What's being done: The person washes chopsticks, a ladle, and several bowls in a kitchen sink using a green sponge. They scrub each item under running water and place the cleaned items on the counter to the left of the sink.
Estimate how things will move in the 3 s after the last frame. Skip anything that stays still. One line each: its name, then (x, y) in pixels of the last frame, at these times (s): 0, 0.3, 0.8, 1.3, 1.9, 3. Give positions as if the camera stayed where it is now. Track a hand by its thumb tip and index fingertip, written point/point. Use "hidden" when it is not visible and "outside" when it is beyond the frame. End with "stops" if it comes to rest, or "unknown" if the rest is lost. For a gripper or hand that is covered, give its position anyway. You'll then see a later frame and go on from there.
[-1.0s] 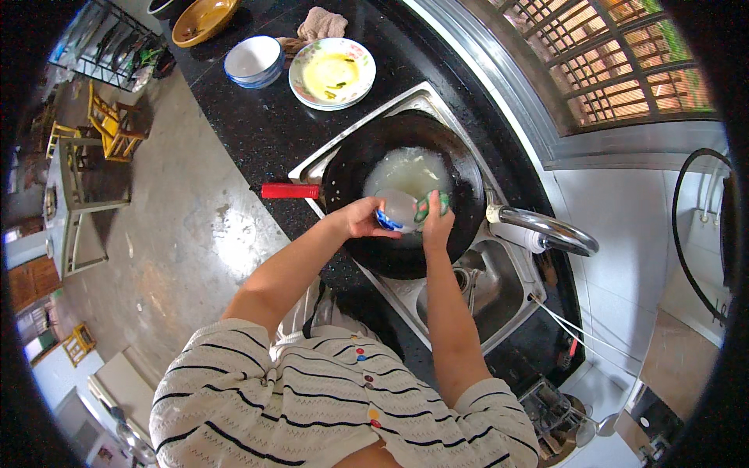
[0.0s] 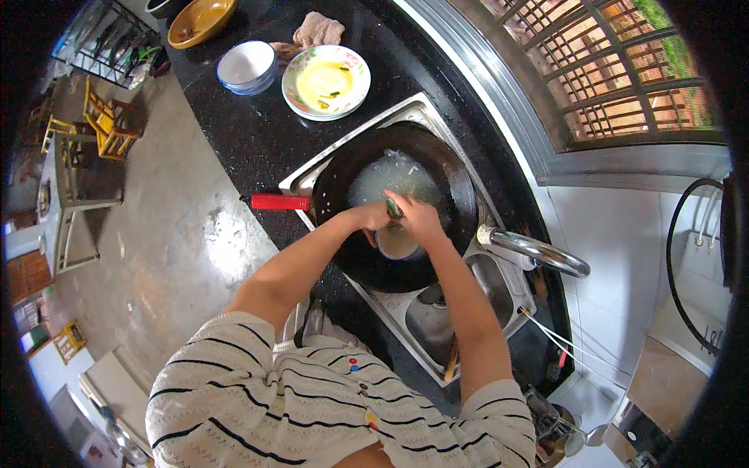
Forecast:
blue and white bowl: (397, 239) (391, 222) (393, 209) (393, 206) (379, 171) (417, 197)
green sponge: (393, 209) (404, 195) (411, 200) (416, 193) (387, 242) (399, 246)
left hand: (394, 215)/(401, 214) (378, 206)/(388, 191) (379, 206)/(385, 186) (382, 198)/(390, 180) (365, 191)/(368, 162) (394, 196)/(393, 192)
right hand: (401, 216)/(394, 192) (399, 206)/(411, 193) (405, 205)/(418, 191) (407, 196)/(421, 193) (390, 235)/(395, 229) (437, 212)/(443, 197)

